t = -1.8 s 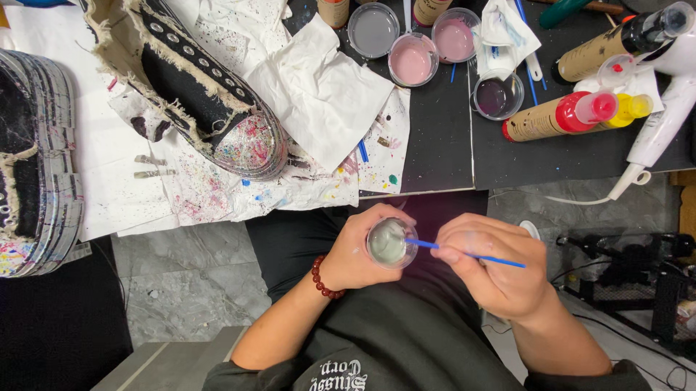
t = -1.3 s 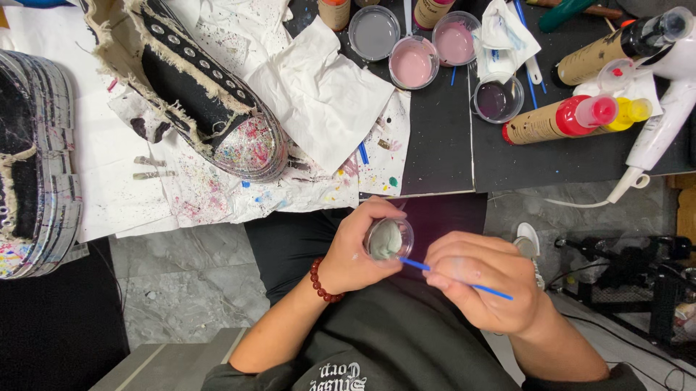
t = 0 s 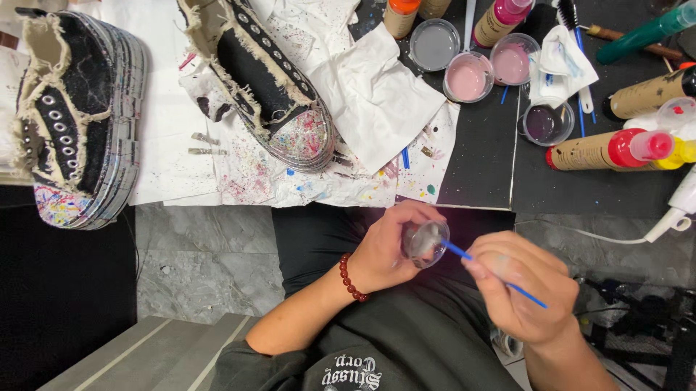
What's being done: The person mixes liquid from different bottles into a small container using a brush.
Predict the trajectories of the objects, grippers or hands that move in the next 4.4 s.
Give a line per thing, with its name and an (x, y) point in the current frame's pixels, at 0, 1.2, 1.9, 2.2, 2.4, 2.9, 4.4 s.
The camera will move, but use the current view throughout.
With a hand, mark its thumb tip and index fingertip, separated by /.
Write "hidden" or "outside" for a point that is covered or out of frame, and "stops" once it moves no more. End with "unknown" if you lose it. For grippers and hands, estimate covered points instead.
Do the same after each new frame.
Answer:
small clear cup of pale green paint: (425, 242) (411, 240) (404, 240) (402, 238) (402, 240) (410, 233) (415, 233)
blue-handled paintbrush: (486, 269) (470, 284) (464, 286) (473, 282) (477, 284) (494, 273) (483, 280)
left hand: (440, 253)/(423, 219) (428, 244)/(413, 216) (425, 244)/(407, 212) (425, 246)/(408, 212) (424, 246)/(409, 213) (419, 248)/(410, 206) (425, 246)/(417, 203)
right hand: (472, 252)/(479, 258) (457, 277)/(458, 278) (447, 275)/(452, 278) (456, 270)/(463, 268) (457, 275)/(466, 271) (464, 263)/(479, 253) (460, 269)/(474, 262)

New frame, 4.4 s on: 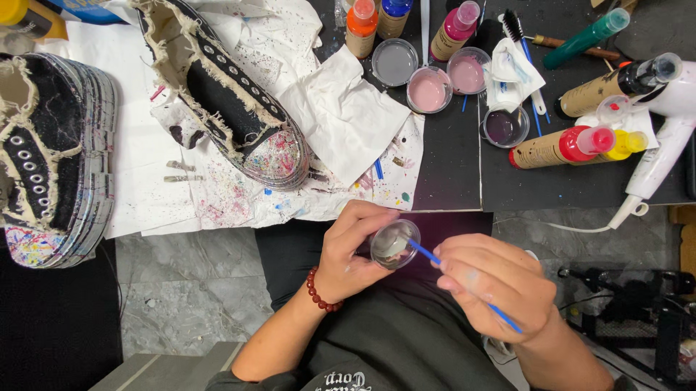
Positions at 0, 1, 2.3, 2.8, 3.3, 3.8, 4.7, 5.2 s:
small clear cup of pale green paint: (395, 243) (391, 246) (405, 311) (403, 306) (403, 302) (401, 304) (397, 297) (392, 292)
blue-handled paintbrush: (459, 280) (454, 259) (482, 389) (475, 377) (479, 350) (494, 339) (478, 365) (459, 339)
left hand: (406, 255)/(394, 214) (393, 259)/(389, 219) (414, 319)/(405, 289) (411, 318)/(396, 285) (409, 316)/(400, 283) (401, 323)/(395, 279) (398, 312)/(393, 275) (396, 308)/(386, 267)
right hand: (438, 272)/(449, 264) (449, 257)/(450, 261) (464, 387)/(466, 378) (458, 369)/(462, 363) (464, 338)/(466, 336) (502, 340)/(483, 326) (465, 359)/(466, 353) (444, 328)/(448, 329)

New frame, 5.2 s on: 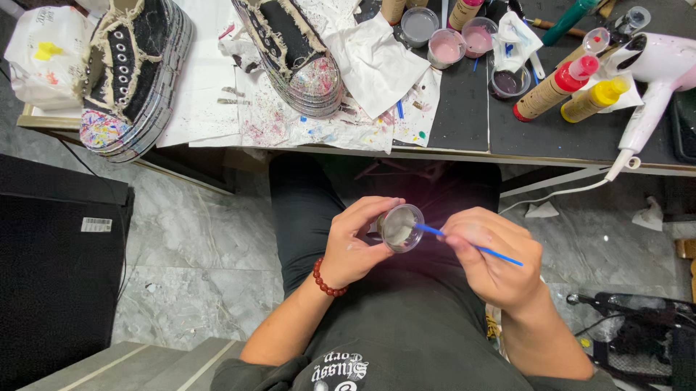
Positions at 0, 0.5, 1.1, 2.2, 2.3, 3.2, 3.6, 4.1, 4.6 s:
small clear cup of pale green paint: (401, 228) (397, 226) (393, 225) (390, 217) (390, 217) (382, 216) (384, 219) (383, 219) (388, 223)
blue-handled paintbrush: (462, 242) (443, 249) (448, 227) (466, 224) (462, 226) (489, 222) (478, 208) (506, 209) (470, 226)
left hand: (404, 247)/(398, 201) (400, 246)/(395, 200) (395, 248)/(390, 202) (397, 246)/(388, 193) (395, 245)/(388, 192) (387, 243)/(382, 192) (385, 245)/(383, 194) (385, 244)/(381, 195) (387, 246)/(387, 198)
right hand: (448, 233)/(452, 234) (424, 245)/(433, 241) (430, 219)/(435, 215) (465, 225)/(455, 212) (459, 229)/(450, 218) (497, 222)/(481, 215) (488, 205)/(474, 207) (522, 203)/(500, 207) (458, 228)/(458, 218)

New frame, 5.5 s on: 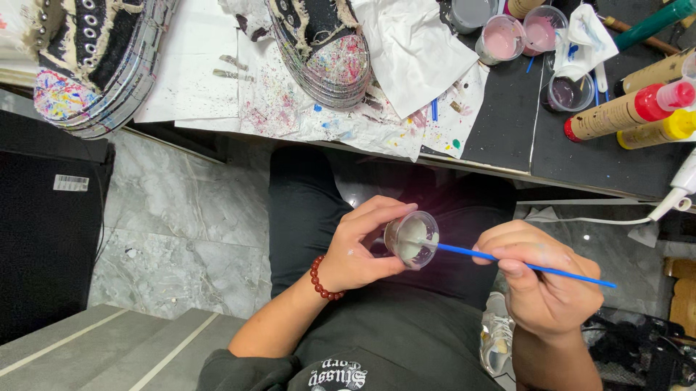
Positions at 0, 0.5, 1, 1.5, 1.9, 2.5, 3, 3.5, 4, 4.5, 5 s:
small clear cup of pale green paint: (412, 239) (416, 242) (418, 239) (420, 239) (427, 226) (524, 140) (527, 122) stops
blue-handled paintbrush: (509, 263) (506, 259) (507, 253) (506, 253) (547, 211) (630, 203) (605, 209) (516, 213) (491, 204) (486, 205) (481, 204)
frayed black platform sneaker with paint-splattered toe: (315, 30) (315, 30) (315, 30) (315, 30) (315, 30) (315, 30) (315, 30) outside outside outside outside
left hand: (409, 265)/(414, 209) (409, 263)/(418, 211) (411, 261)/(420, 209) (411, 259)/(420, 209) (423, 250)/(424, 199) (515, 164)/(511, 115) (391, 70)/(373, 43) outside outside outside outside
right hand: (501, 256)/(499, 247) (486, 254)/(491, 244) (489, 241)/(493, 236) (492, 240)/(499, 242) (588, 193)/(555, 213) (651, 247)/(637, 231) (638, 274)/(608, 232) (517, 226)/(521, 204) (495, 215)/(492, 194) (489, 217)/(484, 192) (488, 213)/(476, 200)

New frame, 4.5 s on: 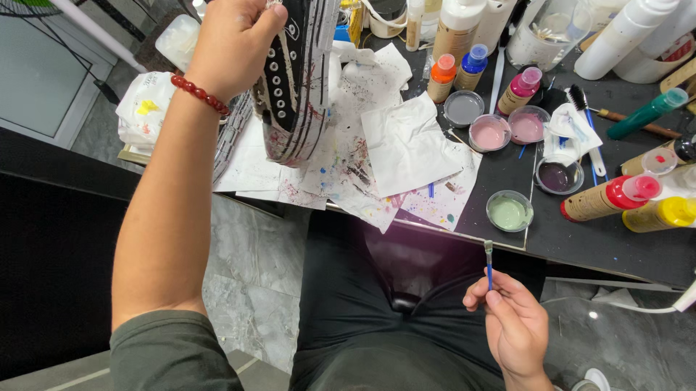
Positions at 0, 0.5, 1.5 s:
blue-handled paintbrush: (489, 285) (485, 283) (432, 214)
frayed black platform sneaker with paint-splattered toe: (294, 71) (322, 63) (340, 128)
left hand: (280, 10)/(263, 27) (310, 36)/(293, 31) (389, 226)/(383, 206)
right hand: (494, 297)/(487, 271) (493, 293)/(480, 279) (435, 225)/(443, 219)

